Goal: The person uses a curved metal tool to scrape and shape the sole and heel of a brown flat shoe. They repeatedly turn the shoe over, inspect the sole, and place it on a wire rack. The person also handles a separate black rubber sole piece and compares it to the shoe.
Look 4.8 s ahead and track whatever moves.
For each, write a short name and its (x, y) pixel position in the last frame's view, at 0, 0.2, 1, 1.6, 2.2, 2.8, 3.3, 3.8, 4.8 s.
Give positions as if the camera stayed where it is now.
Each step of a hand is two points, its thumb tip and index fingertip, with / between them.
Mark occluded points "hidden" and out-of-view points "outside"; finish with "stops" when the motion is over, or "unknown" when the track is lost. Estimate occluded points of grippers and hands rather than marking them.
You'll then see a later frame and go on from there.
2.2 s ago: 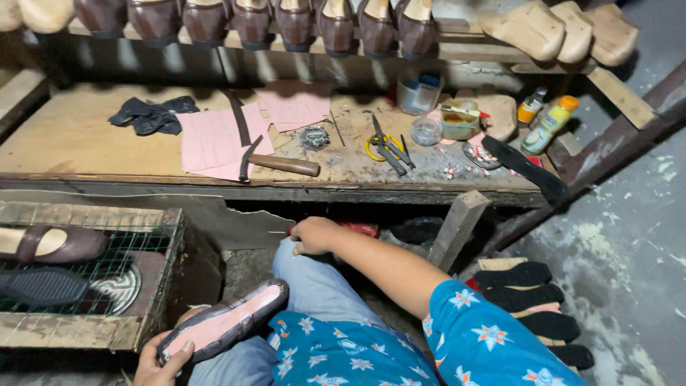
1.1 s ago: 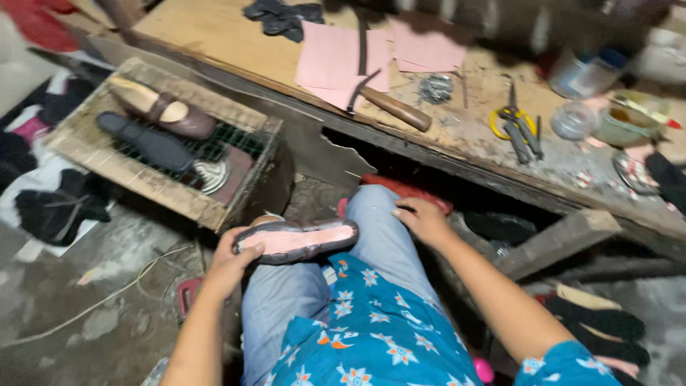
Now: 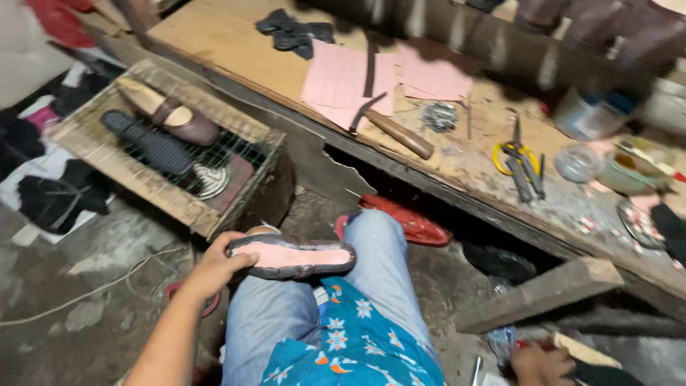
brown shoe with pink underside: (292, 256) (291, 256) (282, 259) (269, 260) (196, 260) stops
black rubber sole: hidden hidden hidden (440, 224) (336, 228) (295, 231) (327, 258) (339, 264) (397, 117)
left hand: (256, 256)/(249, 239) (257, 259)/(250, 244) (253, 259)/(253, 243) (240, 244)/(225, 235) (256, 239)/(270, 225) (235, 232)/(294, 210) (298, 245)/(352, 245) (320, 256)/(340, 248) (266, 249)/(274, 232)
right hand: (518, 350)/(539, 341) (514, 336)/(532, 327) (576, 325)/(595, 314) (496, 254)/(518, 232) (419, 229)/(420, 202) (369, 302)/(359, 288) (370, 290)/(364, 256) (373, 292)/(364, 275) (436, 145)/(425, 132)

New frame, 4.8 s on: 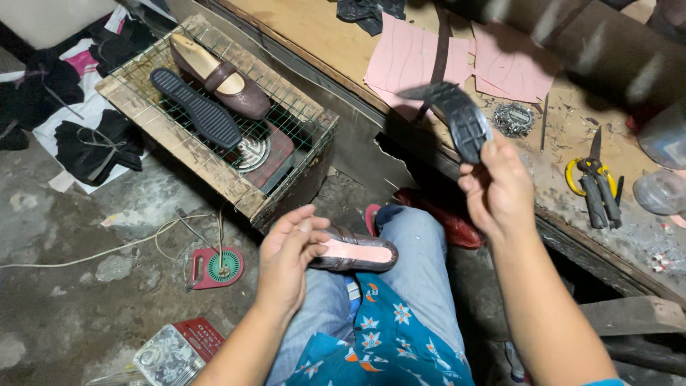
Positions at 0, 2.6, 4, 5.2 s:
black rubber sole: hidden hidden (277, 225) (345, 181)
left hand: (303, 226)/(311, 210) (303, 222)/(291, 202) (287, 241)/(283, 215) (250, 149)/(233, 127)

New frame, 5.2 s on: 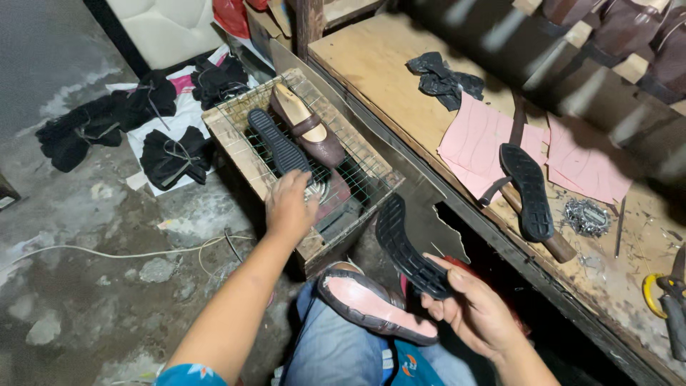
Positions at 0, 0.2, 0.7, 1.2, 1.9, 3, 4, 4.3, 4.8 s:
brown shoe with pink underside: (375, 307) (375, 307) (375, 307) (375, 307) (375, 307) (438, 291) (445, 275) (443, 272) (440, 271)
black rubber sole: (407, 250) (396, 242) (321, 184) (278, 121) (280, 147) stops
black rubber sole: (279, 146) (280, 148) (184, 170) (91, 241) (205, 249) (526, 340) (458, 316) (455, 315) (453, 314)
left hand: (319, 198)/(309, 175) (308, 193)/(298, 167) (128, 169)/(139, 168) (19, 239)/(58, 254) (136, 226)/(169, 220) (440, 281)/(432, 239) (477, 300)/(467, 249) (472, 295)/(466, 249) (468, 293)/(464, 250)
right hand: (454, 274)/(421, 262) (451, 247)/(416, 243) (370, 173)/(349, 177) (289, 145)/(289, 136) (293, 180)/(294, 164) (557, 351)/(512, 308) (475, 327)/(470, 312) stops

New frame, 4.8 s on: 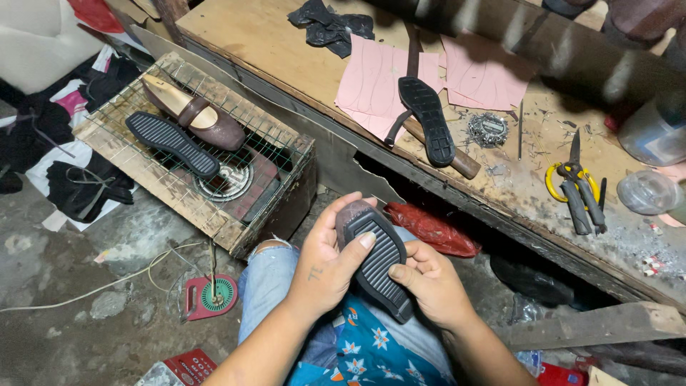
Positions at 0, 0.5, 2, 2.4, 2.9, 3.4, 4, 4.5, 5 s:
brown shoe with pink underside: (357, 223) (347, 234) (351, 233) (350, 237) (350, 237) (349, 241) (347, 241) (337, 252) (338, 249)
black rubber sole: (426, 120) (426, 120) (426, 120) (426, 120) (426, 120) (426, 120) (426, 120) (424, 108) (439, 148)
black rubber sole: (377, 261) (409, 234) (449, 256) (463, 259) (453, 255) (567, 169) (575, 193) (569, 196) (569, 196)
left hand: (368, 238)/(361, 196) (309, 202)/(322, 182) (323, 212)/(322, 184) (319, 222)/(318, 192) (317, 224)/(317, 195) (316, 226)/(317, 199) (313, 226)/(313, 202) (295, 246)/(302, 222) (296, 244)/(302, 221)
right hand: (395, 267)/(390, 256) (438, 231)/(419, 219) (464, 230)/(441, 221) (476, 235)/(442, 220) (460, 232)/(429, 223) (570, 188)/(580, 169) (535, 172)/(543, 160) (427, 127)/(452, 103) (424, 166)/(417, 151)

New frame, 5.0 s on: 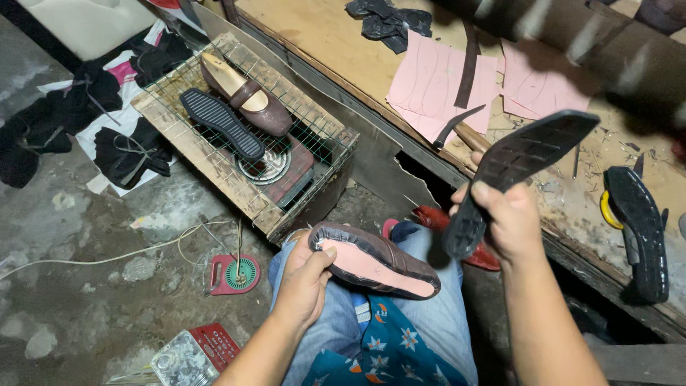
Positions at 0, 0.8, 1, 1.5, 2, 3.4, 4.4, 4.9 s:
brown shoe with pink underside: (374, 263) (373, 254) (370, 254) (360, 260) (354, 265) (354, 271) (346, 262) (346, 263)
black rubber sole: (509, 172) (468, 227) (463, 232) (457, 238) (441, 261) (435, 266) stops
black rubber sole: (637, 232) (637, 232) (637, 232) (637, 232) (637, 232) (637, 232) outside outside
left hand: (332, 252)/(340, 228) (334, 238)/(342, 226) (330, 236)/(337, 226) (312, 244)/(322, 231) (310, 249)/(317, 235) (309, 254)/(322, 243) (305, 237)/(319, 227) (315, 234)/(324, 224)
right hand: (481, 185)/(474, 168) (476, 234)/(454, 236) (488, 229)/(446, 241) (477, 240)/(447, 241) (445, 254)/(438, 250) (447, 265)/(460, 252) outside outside

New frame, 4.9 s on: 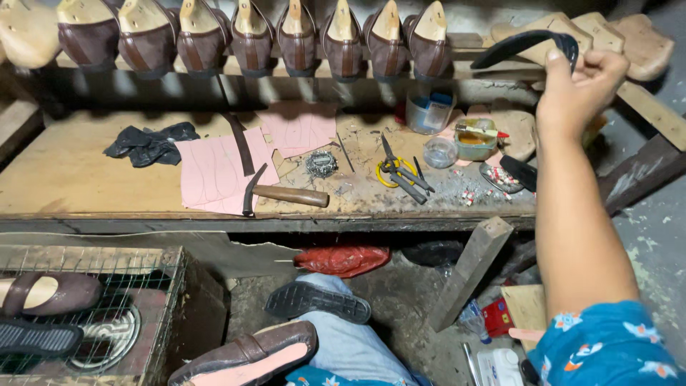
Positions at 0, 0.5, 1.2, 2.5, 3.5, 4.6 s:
brown shoe with pink underside: (247, 359) (255, 346) (266, 349) (284, 383) (276, 385) (276, 385)
black rubber sole: (317, 302) (317, 302) (318, 294) (228, 310) (124, 327) (119, 294)
black rubber sole: (30, 338) (30, 338) (30, 338) (30, 338) (30, 338) outside
black rubber sole: (527, 45) (489, 48) hidden hidden hidden hidden
left hand: (195, 360)/(203, 343) (192, 348)/(197, 333) outside/(184, 367) outside/(147, 382) (119, 341)/(116, 323) outside
right hand: (556, 63)/(592, 55) (487, 61)/(515, 51) (333, 298)/(333, 278) (275, 319)/(258, 310) (172, 336)/(156, 300) (86, 251)/(91, 253)

